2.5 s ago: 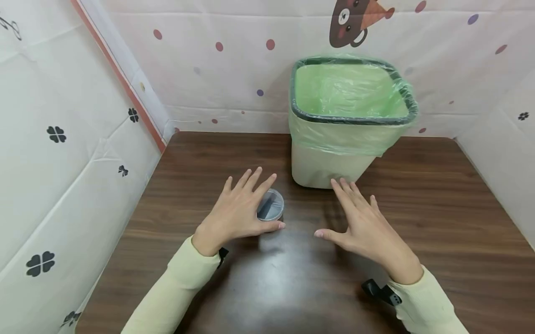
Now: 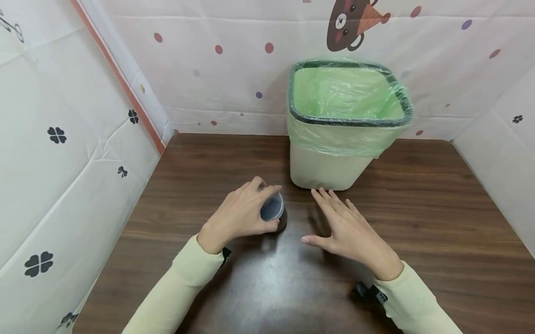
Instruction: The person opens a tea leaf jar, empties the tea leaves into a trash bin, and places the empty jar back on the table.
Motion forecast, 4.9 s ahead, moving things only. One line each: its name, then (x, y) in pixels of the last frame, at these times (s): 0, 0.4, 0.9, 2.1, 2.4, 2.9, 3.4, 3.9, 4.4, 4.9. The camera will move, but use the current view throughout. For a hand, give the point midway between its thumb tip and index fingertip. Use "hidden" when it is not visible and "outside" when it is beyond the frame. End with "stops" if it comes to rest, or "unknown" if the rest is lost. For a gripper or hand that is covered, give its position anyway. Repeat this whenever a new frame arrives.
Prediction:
clear jar of tea leaves: (276, 213) (281, 214) (288, 216) (298, 222) (297, 222) (298, 222) (300, 224) (305, 228) (304, 233) (305, 233)
clear round jar lid: (269, 205) (270, 205) (273, 205) (280, 210) (281, 210) (283, 211) (284, 211) (288, 220) stops
left hand: (279, 205) (279, 205) (286, 203) (294, 209) (294, 209) (297, 208) (301, 207) (311, 222) (307, 222) (308, 219)
right hand: (311, 215) (306, 217) (301, 217) (292, 219) (291, 219) (292, 220) (292, 222) (294, 233) stops

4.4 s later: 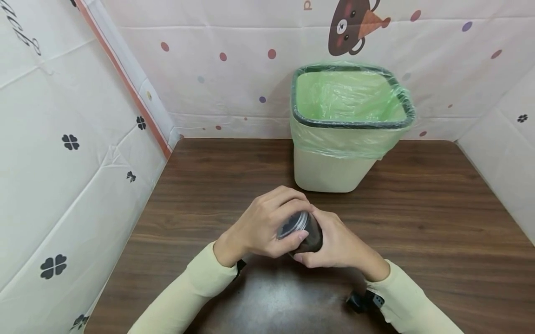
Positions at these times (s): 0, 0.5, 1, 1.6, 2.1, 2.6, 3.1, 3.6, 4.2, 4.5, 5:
clear jar of tea leaves: (308, 234) (309, 234) (312, 233) (314, 235) (318, 248) (315, 238) (312, 231) (315, 229) (316, 233) (317, 237) (316, 243)
clear round jar lid: (292, 225) (294, 224) (297, 222) (300, 222) (301, 244) (301, 230) (299, 220) (302, 220) (302, 227) (300, 230) (299, 236)
left hand: (312, 223) (312, 220) (314, 217) (316, 217) (325, 252) (319, 226) (315, 213) (321, 213) (318, 223) (316, 230) (318, 238)
right hand: (296, 239) (298, 237) (301, 234) (304, 234) (304, 252) (303, 241) (302, 228) (304, 229) (304, 234) (301, 240) (302, 250)

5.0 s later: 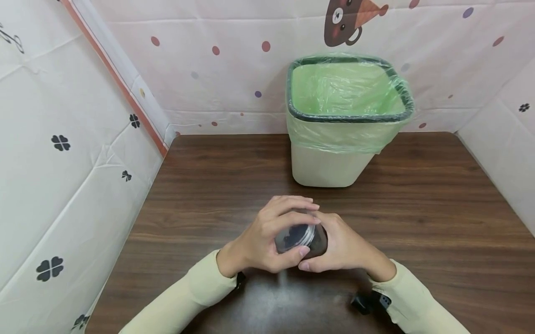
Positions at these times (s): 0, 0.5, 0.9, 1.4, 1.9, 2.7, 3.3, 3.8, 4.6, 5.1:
clear round jar lid: (295, 235) (295, 233) (295, 230) (295, 227) (294, 224) (293, 221) (294, 222) (295, 230) stops
left hand: (314, 236) (313, 233) (314, 227) (315, 222) (313, 218) (309, 214) (312, 215) (314, 231) (317, 240) (314, 234)
right hand: (299, 248) (299, 246) (297, 240) (299, 237) (300, 233) (299, 229) (298, 236) (300, 239) (300, 246) (301, 240)

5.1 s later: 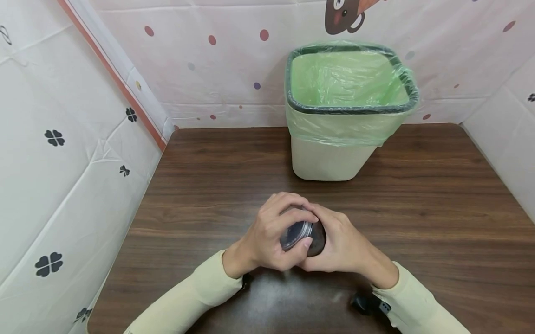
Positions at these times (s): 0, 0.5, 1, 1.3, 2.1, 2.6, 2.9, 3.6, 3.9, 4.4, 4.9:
clear jar of tea leaves: (313, 238) (314, 236) (315, 236) (314, 237) (307, 234) (309, 233) (310, 233) (312, 229) (314, 228) (318, 225) (320, 222)
clear round jar lid: (295, 231) (297, 229) (297, 229) (296, 229) (282, 220) stops
left hand: (313, 231) (314, 226) (315, 228) (317, 228) (289, 204) (285, 199) (286, 197) (283, 197) (281, 198) stops
right hand: (300, 236) (302, 234) (303, 236) (303, 239) (301, 237) (304, 236) (305, 236) (307, 233) (309, 232) (312, 230) (316, 226)

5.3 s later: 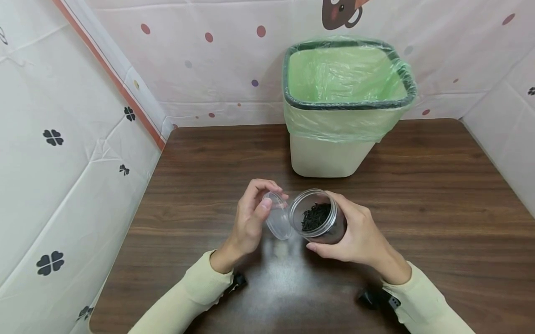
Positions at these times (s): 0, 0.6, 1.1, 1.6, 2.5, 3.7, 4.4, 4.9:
clear jar of tea leaves: (320, 217) (322, 212) (324, 208) (326, 206) (329, 206) (332, 206) stops
clear round jar lid: (278, 215) (280, 215) (283, 216) (284, 218) (285, 222) (287, 231) (285, 236) (285, 238)
left hand: (276, 197) (276, 197) (279, 202) (282, 208) (284, 221) (286, 239) (285, 242) (290, 238)
right hand: (315, 220) (317, 215) (320, 211) (322, 208) (325, 208) (328, 208) unknown

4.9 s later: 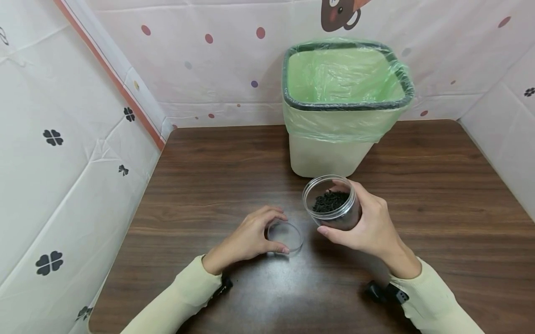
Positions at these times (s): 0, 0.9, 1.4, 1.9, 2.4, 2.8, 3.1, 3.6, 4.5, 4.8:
clear jar of tea leaves: (334, 204) (334, 203) (336, 203) (337, 202) (339, 199) (343, 198) (346, 197) (348, 195) (352, 194) (356, 194)
left hand: (290, 238) (291, 239) (293, 238) (289, 224) (289, 218) (289, 212) (290, 209) (290, 204) (291, 194) (291, 190)
right hand: (330, 206) (330, 206) (333, 205) (335, 204) (335, 201) (340, 200) (343, 199) (346, 198) (351, 197) (354, 197)

